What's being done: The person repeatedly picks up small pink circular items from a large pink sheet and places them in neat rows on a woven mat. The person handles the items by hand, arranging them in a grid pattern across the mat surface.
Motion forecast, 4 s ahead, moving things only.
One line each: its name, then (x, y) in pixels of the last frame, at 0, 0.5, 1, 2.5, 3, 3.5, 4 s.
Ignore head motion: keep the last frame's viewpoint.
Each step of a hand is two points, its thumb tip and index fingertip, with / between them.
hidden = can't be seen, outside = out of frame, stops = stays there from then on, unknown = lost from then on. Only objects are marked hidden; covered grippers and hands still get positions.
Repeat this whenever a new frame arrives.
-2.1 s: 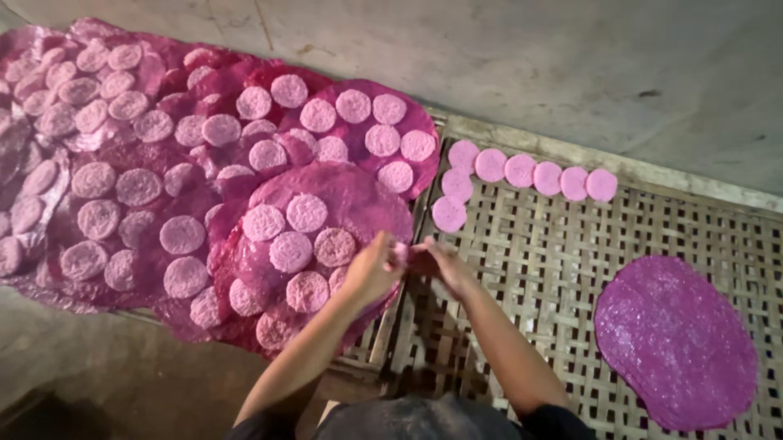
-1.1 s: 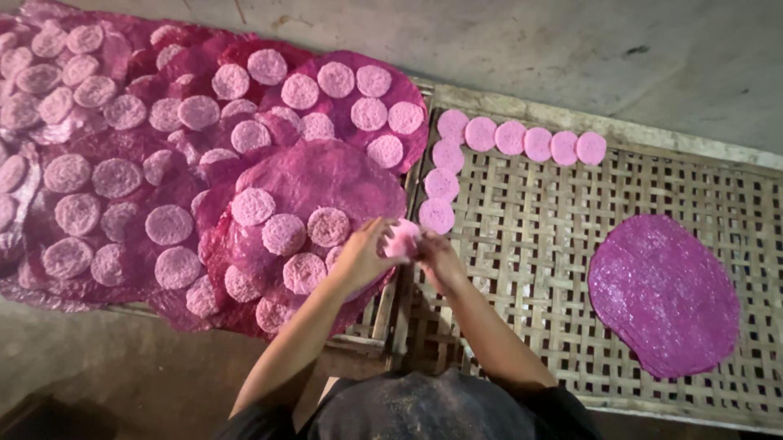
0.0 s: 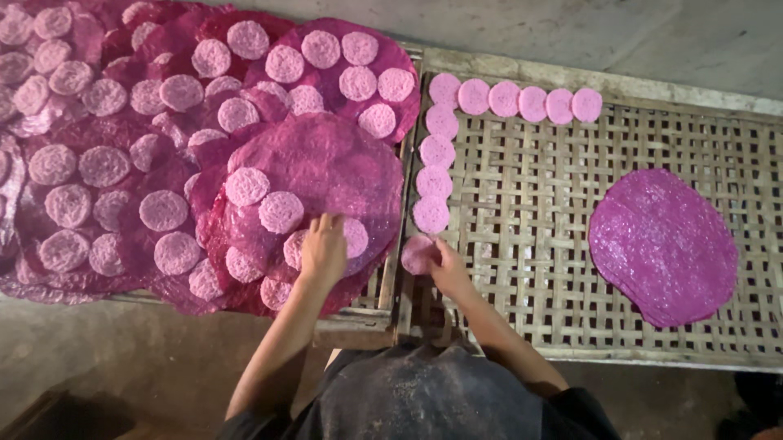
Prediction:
pink disc: (351, 237) (366, 246) (413, 282) (413, 300) stops
pink disc: (297, 249) (297, 249) (303, 248) (412, 340) stops
pink disc: (281, 211) (281, 211) (281, 211) (281, 211) (276, 237) (399, 249) (462, 150)
pink disc: (247, 186) (247, 186) (247, 186) (247, 186) (247, 186) (247, 186) (238, 201)
left hand: (339, 238)/(342, 219) (365, 260)/(360, 249) (295, 250)/(283, 233) (272, 208)/(251, 193) (263, 227)/(255, 226) (372, 260)/(362, 236) (241, 202)/(238, 205)
right hand: (426, 258)/(427, 236) (418, 256)/(420, 243) (417, 286)/(419, 273) (435, 292)/(441, 280) (424, 295)/(431, 282) (410, 240)/(406, 233) (468, 135)/(471, 134)

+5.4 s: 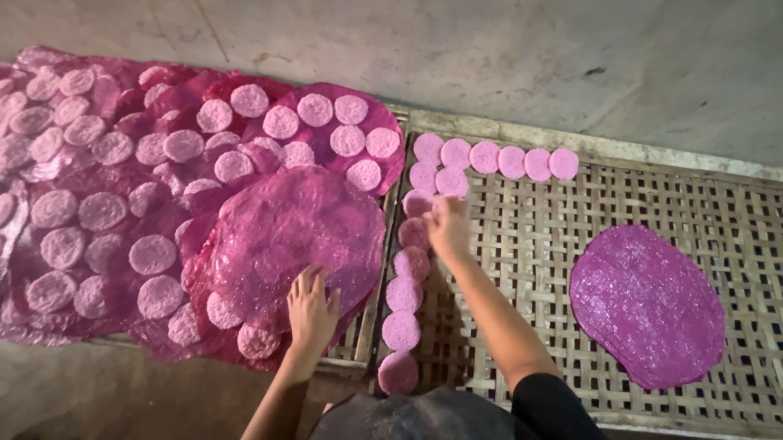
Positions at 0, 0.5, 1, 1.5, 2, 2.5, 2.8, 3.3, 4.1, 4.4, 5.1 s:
translucent pink plastic sheet: (297, 248) (294, 266) (640, 262) (660, 311) (648, 311) stops
pink disc: hidden hidden (349, 276) (349, 276) (414, 264) (445, 240) stops
pink disc: hidden hidden (309, 239) (309, 239) (309, 239) (301, 228) (319, 227) (436, 270) (443, 266) stops
pink disc: hidden hidden (308, 308) (308, 308) (308, 308) (308, 308) (308, 308) (311, 298) (426, 315) (436, 298) (437, 298)
pink disc: hidden hidden (260, 338) (260, 338) (260, 338) (260, 338) (260, 338) (260, 338) (267, 324) (264, 329) (429, 333)
left hand: (336, 291)/(326, 268) (315, 322)/(304, 299) (334, 320)/(322, 301) (325, 262)/(311, 256) (417, 269)/(400, 247) (293, 226)/(280, 204) (320, 216)/(323, 211) (305, 294)/(293, 275) (272, 316)/(251, 303) (262, 325)/(242, 316) (374, 334)/(362, 320)
right hand: (419, 212)/(430, 198) (377, 219)/(381, 217) (699, 295)/(705, 289) (683, 312)/(691, 302) (413, 240)/(407, 239) (443, 233)/(450, 217) (426, 244)/(429, 233) (441, 273)/(444, 252) (428, 312)/(425, 295) (436, 292)/(439, 273) (437, 336)/(430, 314)

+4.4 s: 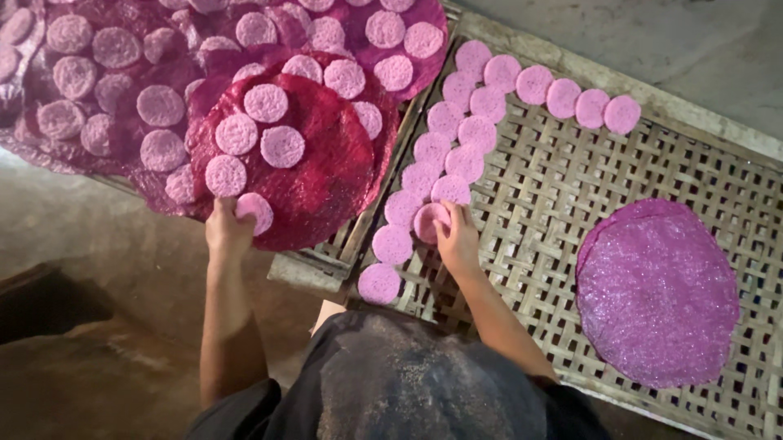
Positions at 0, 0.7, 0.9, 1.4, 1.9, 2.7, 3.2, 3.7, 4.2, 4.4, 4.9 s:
pink disc: (253, 213) (416, 260) stops
pink disc: (283, 147) (283, 147) (283, 147) (281, 144) (393, 226) (406, 294) stops
pink disc: (225, 175) (225, 175) (225, 175) (225, 175) (225, 175) (230, 167) (501, 145) (515, 116) stops
pink disc: (266, 103) (266, 103) (266, 103) (266, 103) (266, 103) (266, 103) (266, 103) (266, 103) (280, 94) (398, 144) (498, 148)
left hand: (252, 207)/(234, 194) (358, 243)/(349, 226) (355, 248)/(344, 234) (277, 143)/(254, 124) (385, 248)/(385, 216) (234, 166)/(229, 153) (335, 142)/(323, 123) (251, 95)/(232, 87) (289, 97)/(290, 105) (381, 169)/(377, 146) (230, 127)/(215, 113)
right hand: (435, 220)/(443, 201) (424, 265)/(423, 241) (426, 257)/(432, 230) (424, 258)/(436, 238) (418, 219)/(403, 214) (410, 278)/(418, 258) (504, 138)/(505, 125) (514, 108)/(532, 92) (413, 144)/(414, 131) (410, 139)/(399, 140) (502, 147)/(516, 126)

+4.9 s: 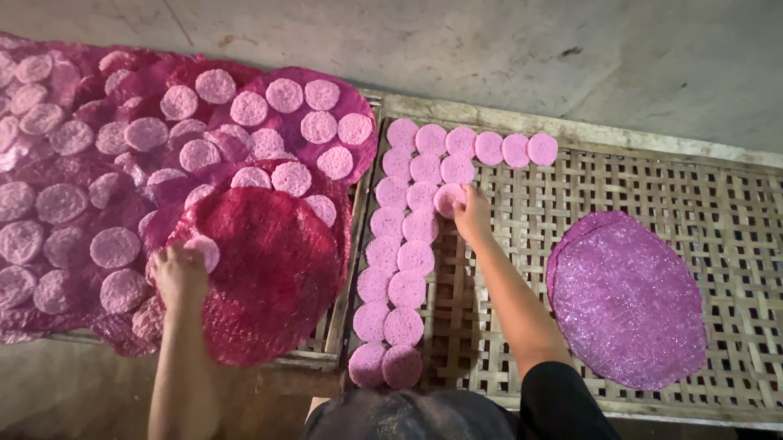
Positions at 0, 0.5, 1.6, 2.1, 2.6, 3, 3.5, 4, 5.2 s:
pink disc: (201, 253) (308, 241) (449, 228) stops
red plastic sheet: (254, 275) (245, 264) (293, 275) (629, 259) (629, 333) stops
pink disc: hidden hidden hidden (317, 250) (322, 253) (412, 265) (446, 257) stops
pink disc: hidden hidden hidden (289, 319) (289, 319) (289, 319) (293, 306) (425, 305) (436, 288)
pink disc: hidden hidden hidden (268, 255) (268, 255) (268, 255) (268, 255) (274, 248) (429, 327)
pink disc: hidden hidden hidden (237, 300) (237, 300) (237, 300) (237, 300) (237, 300) (243, 284)
left hand: (198, 243)/(181, 233) (317, 245)/(316, 228) (357, 272)/(354, 267) (307, 256)/(290, 242) (324, 248)/(307, 229) (341, 283)/(329, 256) (288, 287)/(290, 275) (287, 250)/(270, 229) (230, 279)/(213, 260)
right hand: (452, 197)/(459, 177) (404, 226)/(401, 221) (395, 256)/(394, 239) (687, 319)/(708, 307) (464, 289)/(461, 275) (419, 262)/(416, 249) (444, 255)/(456, 236) (437, 300)/(430, 283) (438, 330)/(443, 313)

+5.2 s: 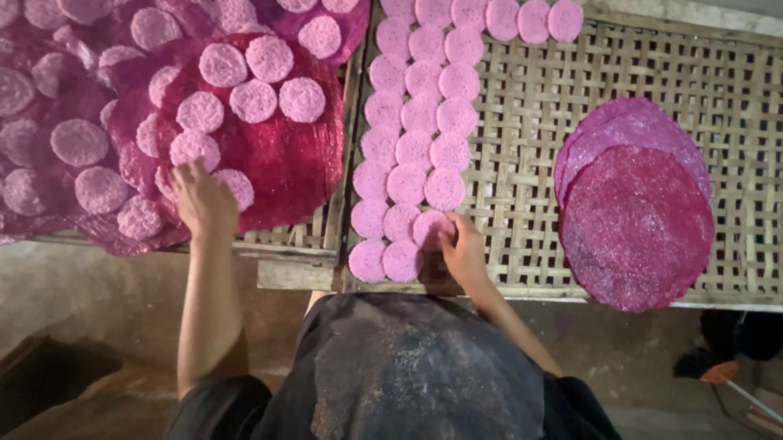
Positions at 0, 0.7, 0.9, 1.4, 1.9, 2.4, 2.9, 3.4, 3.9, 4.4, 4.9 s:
pink disc: (234, 189) (405, 243) (441, 254) (424, 258) (426, 262) (426, 262) hidden hidden hidden hidden hidden
red plastic sheet: (253, 132) (253, 132) (253, 132) (253, 132) (253, 132) (298, 178) (389, 212) stops
pink disc: (223, 65) (223, 65) (223, 65) (223, 65) (223, 65) (321, 107) (404, 143) (470, 79) (488, 57) stops
pink disc: (253, 100) (253, 100) (253, 100) (253, 100) (253, 100) (253, 100) (253, 100) (410, 189) (410, 165) (501, 75) (524, 61)
pink disc: (269, 57) (269, 57) (269, 57) (269, 57) (269, 57) (269, 57) (269, 57) (269, 57) (269, 57) (269, 57) (444, 168)
left hand: (219, 185)/(197, 164) (382, 255)/(380, 232) (394, 242)/(391, 217) (336, 197)/(327, 181) (334, 147)/(309, 134) (345, 153)/(349, 148) (391, 183)/(384, 165) (402, 187)/(399, 174) (409, 167)/(408, 156) (454, 148)/(446, 125) (441, 166)/(434, 150)
right hand: (441, 233)/(447, 215) (437, 242)/(419, 237) (445, 261)/(436, 248) (430, 262)/(439, 238) (446, 244)/(455, 222) (499, 208)/(505, 191) (420, 167)/(417, 153) (489, 56)/(482, 59) (490, 53)/(507, 28) (500, 78)/(497, 67) (525, 54)/(540, 41)

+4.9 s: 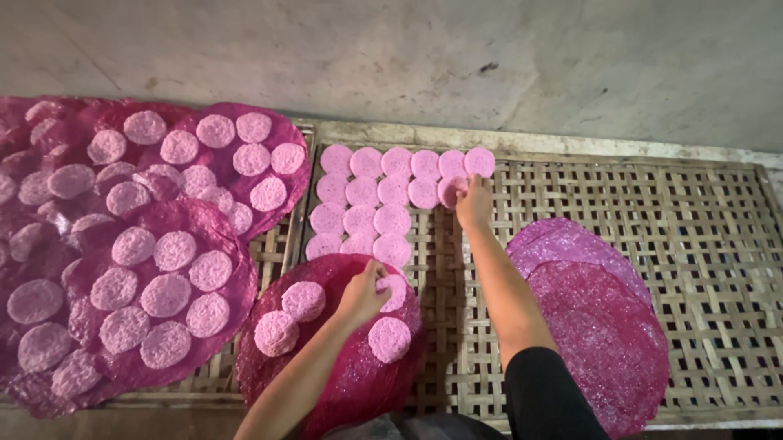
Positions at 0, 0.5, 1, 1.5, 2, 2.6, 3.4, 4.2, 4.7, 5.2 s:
pink disc: (390, 292) (465, 209) (480, 189) stops
pink disc: (303, 301) (303, 301) (304, 301) (381, 272) (423, 219) stops
pink disc: (276, 334) (276, 334) (276, 334) (276, 334) (281, 328) (357, 304) (452, 219) stops
pink disc: (389, 340) (389, 340) (389, 340) (389, 340) (389, 340) (389, 340) (392, 338) (393, 339) (413, 316) (490, 242)
left hand: (389, 289)/(382, 274) (386, 276)/(373, 253) (292, 311)/(277, 293) (372, 297)/(357, 271) (274, 329)/(262, 316) (361, 314)/(348, 294) (384, 339)/(381, 314) (386, 334)/(382, 322) (411, 310)/(411, 303) (392, 316)/(392, 304)
right hand: (454, 185)/(465, 175) (465, 208)/(465, 199) (484, 185)/(498, 168) (391, 261)/(384, 253) (426, 213)/(429, 199) (363, 290)/(350, 293) (456, 218)/(465, 192) (453, 209)/(462, 187) (431, 274)/(425, 277) (491, 235)/(492, 221)

